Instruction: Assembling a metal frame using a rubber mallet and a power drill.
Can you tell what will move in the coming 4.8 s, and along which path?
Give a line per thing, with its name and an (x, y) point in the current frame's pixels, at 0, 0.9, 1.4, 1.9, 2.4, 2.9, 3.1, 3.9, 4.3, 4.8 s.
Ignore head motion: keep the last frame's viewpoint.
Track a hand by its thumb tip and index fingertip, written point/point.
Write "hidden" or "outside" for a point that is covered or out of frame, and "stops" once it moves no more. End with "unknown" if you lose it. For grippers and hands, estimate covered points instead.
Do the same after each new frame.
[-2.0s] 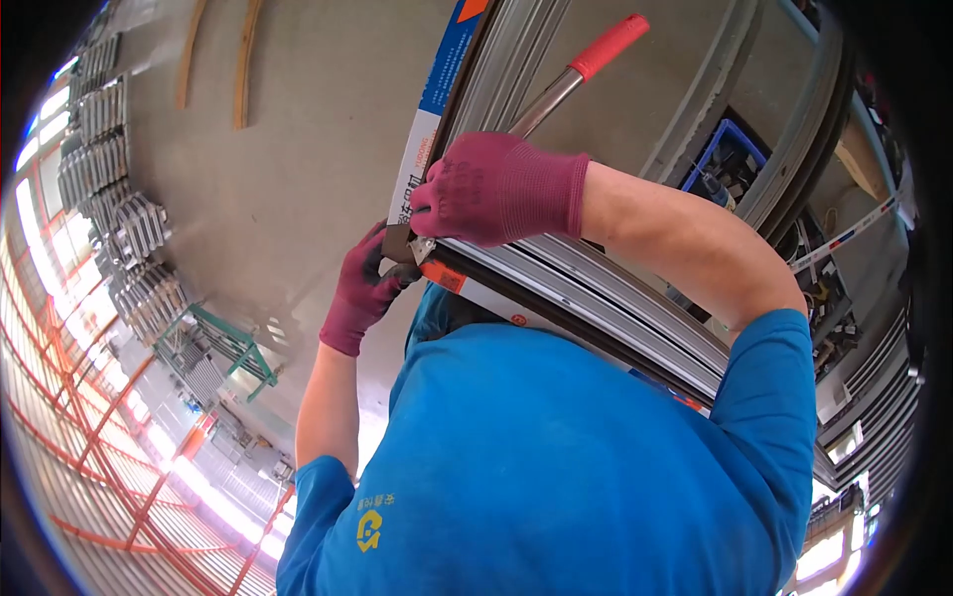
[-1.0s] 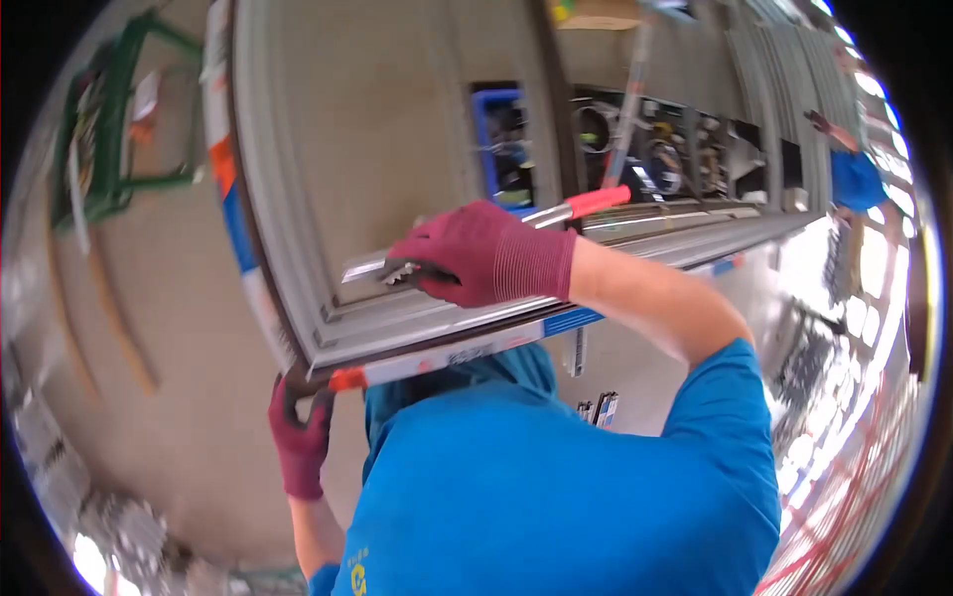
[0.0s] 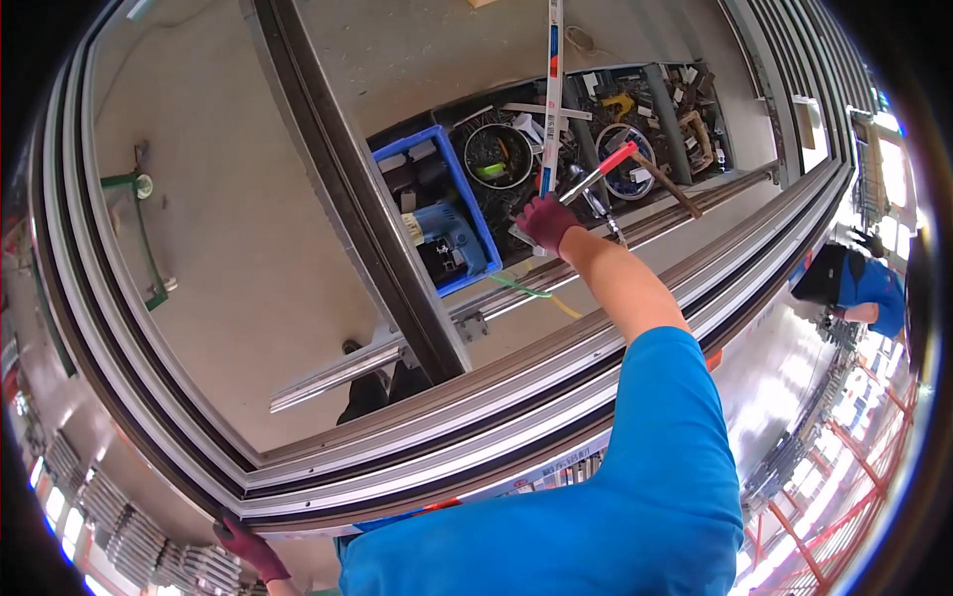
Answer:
red-handled metal scraper: (584, 183) (635, 148) (618, 148) (609, 153) stops
small metal screw: hidden hidden hidden hidden hidden (504, 237) (443, 303) (248, 524) stops
left hand: (222, 514)/(221, 509) (221, 528)/(217, 521) (219, 531)/(214, 526) (217, 530)/(212, 524) (216, 530)/(212, 523) (223, 521)/(218, 513) (239, 532)/(233, 524) (198, 492)/(215, 471) stops
right hand: (531, 226)/(529, 222) (593, 174)/(590, 167) (589, 175)/(580, 161) (495, 227)/(496, 220) (486, 224)/(483, 220) (507, 220)/(501, 216) (464, 242)/(466, 244) (263, 517)/(249, 508) (261, 518)/(247, 512) (255, 520)/(244, 516)

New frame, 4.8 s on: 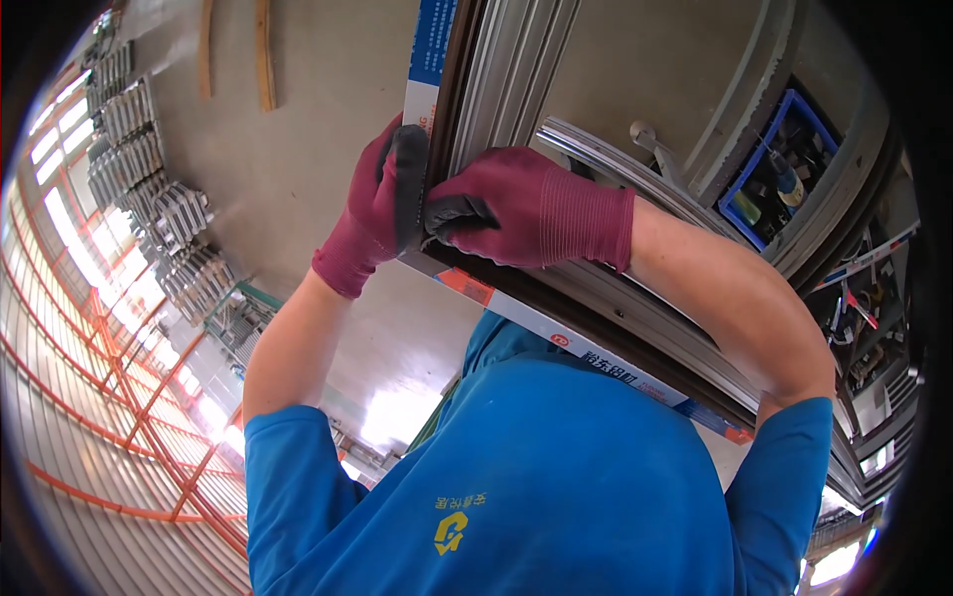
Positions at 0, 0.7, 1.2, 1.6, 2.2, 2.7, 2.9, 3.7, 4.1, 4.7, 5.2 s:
left hand: (410, 132)/(444, 119) (415, 140)/(441, 114) (420, 148)/(426, 112) (423, 118)/(451, 118) (425, 117)/(452, 124) (432, 124)/(458, 112) (430, 123)/(457, 111) (425, 115)/(452, 114) (426, 118)/(454, 119) (433, 110)/(458, 104) (425, 114)/(455, 104)
right hand: (462, 244)/(437, 221) (473, 253)/(451, 228) (465, 282)/(439, 236) (454, 267)/(457, 240) (477, 245)/(456, 217) (466, 270)/(447, 230) (454, 270)/(445, 228) (468, 261)/(465, 226) (466, 251)/(462, 225) (456, 271)/(451, 247) (487, 258)/(468, 224)

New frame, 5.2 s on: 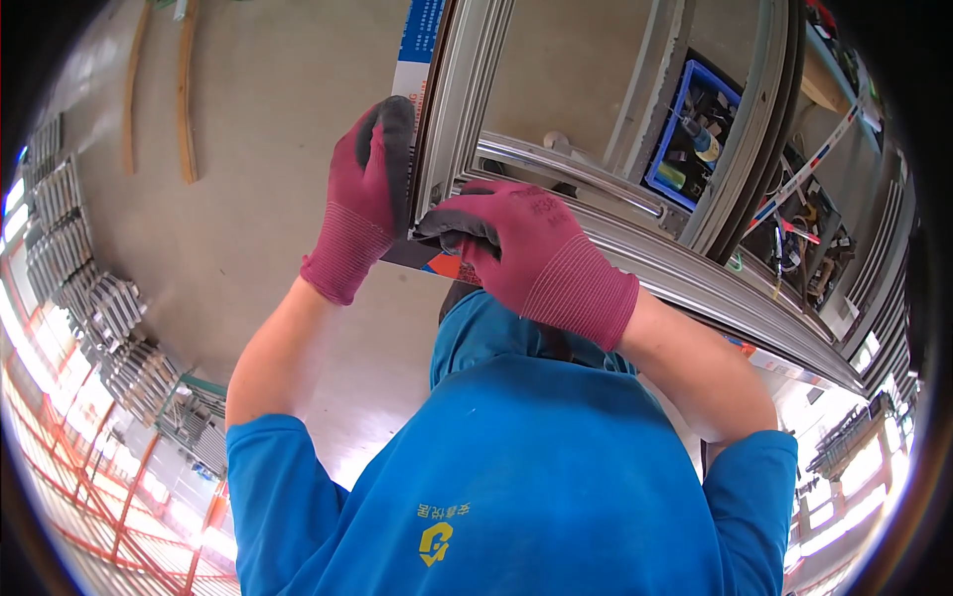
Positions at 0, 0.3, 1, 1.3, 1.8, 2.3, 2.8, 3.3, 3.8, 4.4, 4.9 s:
left hand: (395, 108)/(412, 108) (394, 107)/(414, 112) (402, 110)/(416, 118) (403, 108)/(416, 108) (401, 110)/(416, 103) (403, 102)/(419, 102) (402, 108)/(418, 113) (404, 107)/(421, 115) (400, 111)/(416, 105) (407, 120)/(419, 112) (425, 142)/(415, 109)
right hand: (468, 245)/(443, 216) (461, 233)/(439, 208) (468, 258)/(445, 227) (464, 264)/(445, 231) (446, 268)/(440, 236) (441, 272)/(440, 254) (470, 231)/(449, 211) (454, 224)/(439, 218) (442, 257)/(431, 224) (452, 231)/(450, 221) (438, 233)/(434, 206)

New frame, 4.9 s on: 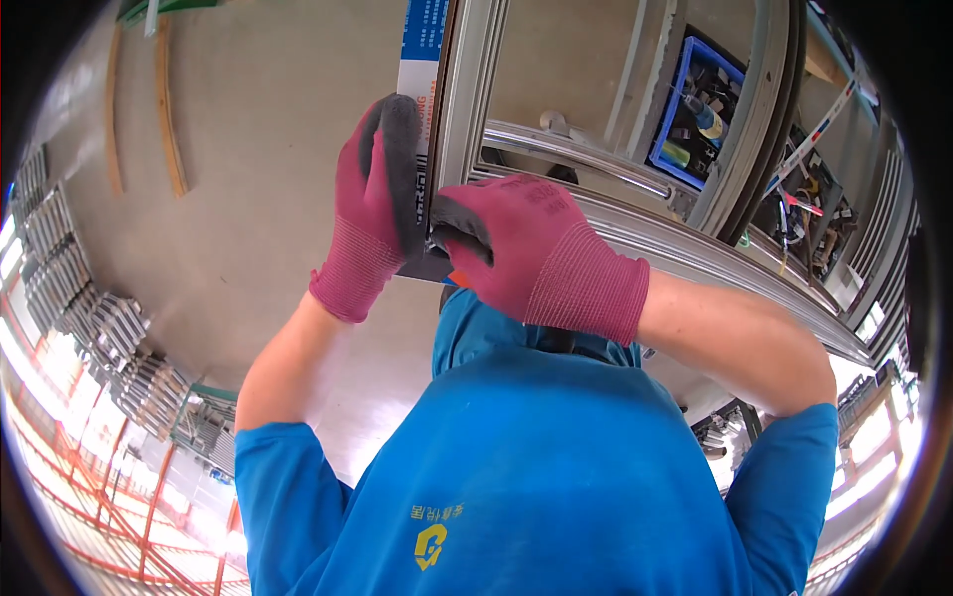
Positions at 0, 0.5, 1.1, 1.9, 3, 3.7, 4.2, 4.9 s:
left hand: (437, 152)/(419, 113) (410, 129)/(425, 119) (432, 150)/(424, 110) (408, 107)/(436, 114) (397, 108)/(434, 125) (421, 138)/(422, 116) (396, 114)/(416, 112) (408, 130)/(423, 116)
right hand: (454, 245)/(446, 215) (460, 240)/(462, 234) (456, 232)/(457, 224) (473, 241)/(470, 229) (477, 252)/(472, 225) (465, 265)/(451, 217) (467, 288)/(449, 255) (475, 249)/(468, 229)

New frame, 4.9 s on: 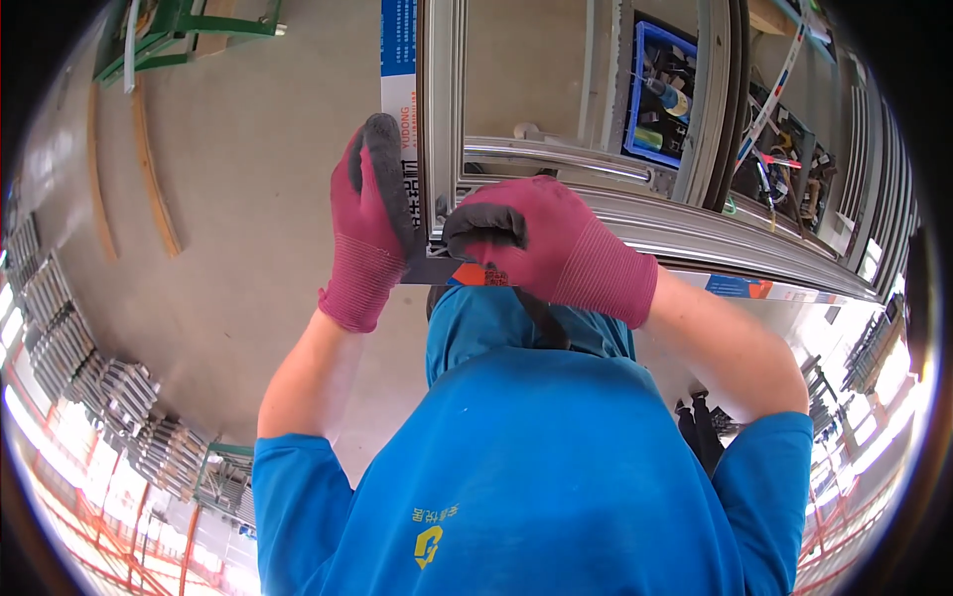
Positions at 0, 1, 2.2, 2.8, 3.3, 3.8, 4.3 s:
small metal screw: (438, 249) hidden (439, 249) (432, 246) (430, 250) (429, 254) (417, 262)
left hand: (393, 140)/(404, 130) (370, 127)/(397, 135) (386, 134)/(408, 150) (399, 142)/(399, 138) (409, 177)/(381, 133) (405, 172)/(382, 119) (345, 142)/(390, 144)
right hand: (472, 248)/(462, 231) (465, 279)/(451, 256) (481, 261)/(469, 222) (456, 231)/(450, 226) (461, 245)/(467, 234) (457, 251)/(450, 232) (454, 267)/(440, 252)

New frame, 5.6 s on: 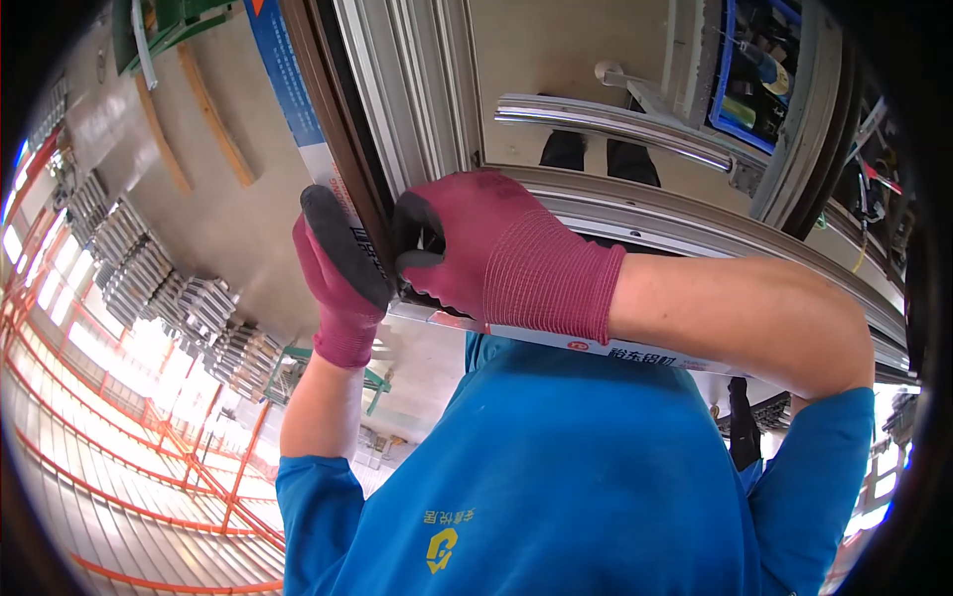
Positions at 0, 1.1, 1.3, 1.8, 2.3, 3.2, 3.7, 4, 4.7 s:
left hand: (373, 212)/(322, 179) (427, 255)/(320, 178) (418, 248)/(317, 179) (317, 200)/(373, 174) (378, 210)/(327, 171) (369, 209)/(330, 177) (375, 209)/(332, 176) (379, 212)/(322, 179) (376, 212)/(316, 179)
right hand: (419, 266)/(422, 244) (415, 275)/(417, 255) (422, 287)/(416, 260) (443, 295)/(420, 273) (431, 285)/(421, 262) (429, 288)/(400, 258) (435, 288)/(406, 257) (433, 287)/(408, 258) (430, 290)/(402, 263)

